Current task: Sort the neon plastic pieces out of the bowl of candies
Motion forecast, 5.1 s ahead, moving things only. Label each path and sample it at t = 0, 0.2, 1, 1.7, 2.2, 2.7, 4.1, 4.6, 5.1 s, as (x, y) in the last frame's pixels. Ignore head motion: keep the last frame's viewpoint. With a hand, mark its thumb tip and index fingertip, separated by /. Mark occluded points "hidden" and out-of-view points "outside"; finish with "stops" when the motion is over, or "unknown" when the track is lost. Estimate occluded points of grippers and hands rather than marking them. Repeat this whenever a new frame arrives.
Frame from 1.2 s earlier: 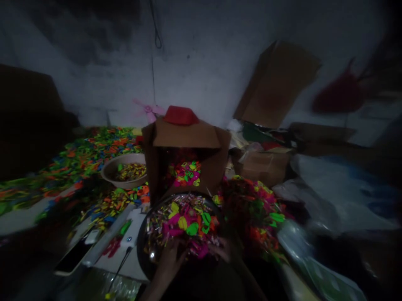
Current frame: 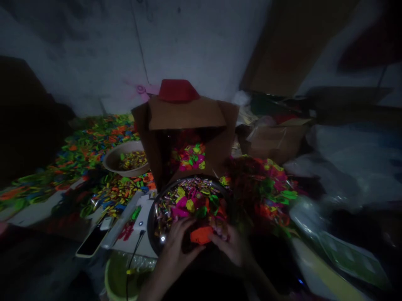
orange plastic piece: (202, 236) (203, 240) (198, 242) (196, 243) (197, 253) (225, 243) hidden hidden hidden
pink plastic piece: hidden hidden hidden hidden hidden hidden (204, 232) (204, 242) (222, 237)
handful of wrapped candies: (220, 229) (221, 230) (220, 254) (221, 255) (220, 258) hidden (223, 243) hidden hidden
left hand: (199, 246)/(198, 224) (199, 248)/(199, 239) (207, 250)/(201, 239) (202, 247)/(200, 240) (202, 257)/(205, 252) (184, 230)/(187, 223) (203, 233)/(202, 233) (203, 245)/(205, 243) (185, 230)/(190, 228)
right hand: (207, 235)/(210, 233) (209, 234)/(214, 234) (225, 256)/(207, 240) (228, 259)/(206, 240) (228, 264)/(208, 247) (248, 221)/(245, 222) (215, 243)/(209, 235) unknown

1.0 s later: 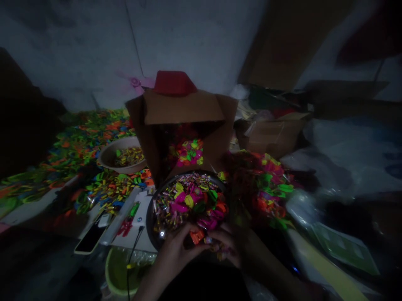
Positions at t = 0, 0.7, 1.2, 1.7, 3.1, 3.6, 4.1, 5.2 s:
orange plastic piece: (197, 237) (195, 239) (196, 248) (223, 237) hidden hidden hidden hidden
pink plastic piece: hidden hidden hidden hidden (203, 227) (203, 236) (221, 232) hidden
handful of wrapped candies: (219, 247) (220, 249) (219, 251) hidden (222, 238) hidden hidden hidden
left hand: (206, 245)/(200, 234) (201, 242)/(199, 235) (201, 251)/(204, 247) (183, 225)/(186, 219) (202, 229)/(201, 228) (202, 240)/(204, 237) (184, 225)/(188, 223) (183, 213)/(181, 207)
right hand: (224, 249)/(205, 235) (227, 252)/(205, 235) (227, 258)/(206, 241) (246, 215)/(243, 216) (214, 237)/(207, 230) unknown

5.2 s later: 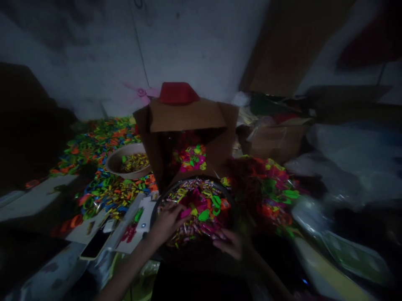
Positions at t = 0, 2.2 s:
left hand: (187, 218)/(186, 212) (202, 235)/(207, 232)

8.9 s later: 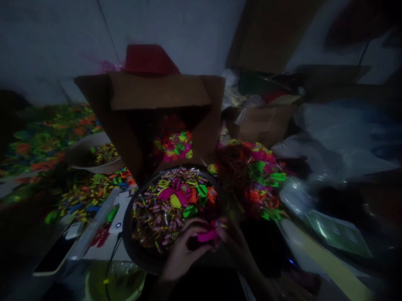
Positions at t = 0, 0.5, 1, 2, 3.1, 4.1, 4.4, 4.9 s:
pink plastic piece: (207, 237) (200, 243) (202, 249) hidden hidden hidden hidden hidden
left hand: (209, 242)/(207, 234) (207, 251)/(202, 240) (209, 257)/(207, 243) (208, 278)/(208, 257) (177, 272)/(182, 270) (180, 270)/(184, 270) stops
right hand: (216, 227)/(211, 225) (223, 255)/(209, 248) (225, 262)/(211, 256) (238, 226)/(232, 221) (175, 228)/(169, 224) (171, 230)/(170, 226) (164, 237)/(161, 230) unknown

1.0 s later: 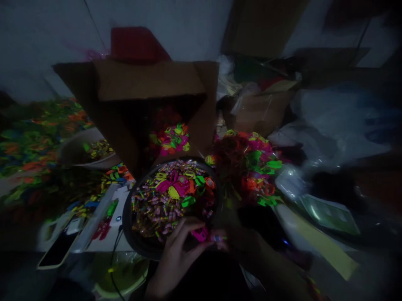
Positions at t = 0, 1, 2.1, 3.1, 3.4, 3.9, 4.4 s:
left hand: (206, 242)/(204, 229) (206, 261)/(206, 243) (177, 258)/(182, 256) (179, 256)/(184, 256) stops
right hand: (221, 246)/(208, 241) (234, 212)/(229, 208) (175, 218)/(168, 215) (170, 220)/(169, 217) (164, 227)/(161, 221) unknown

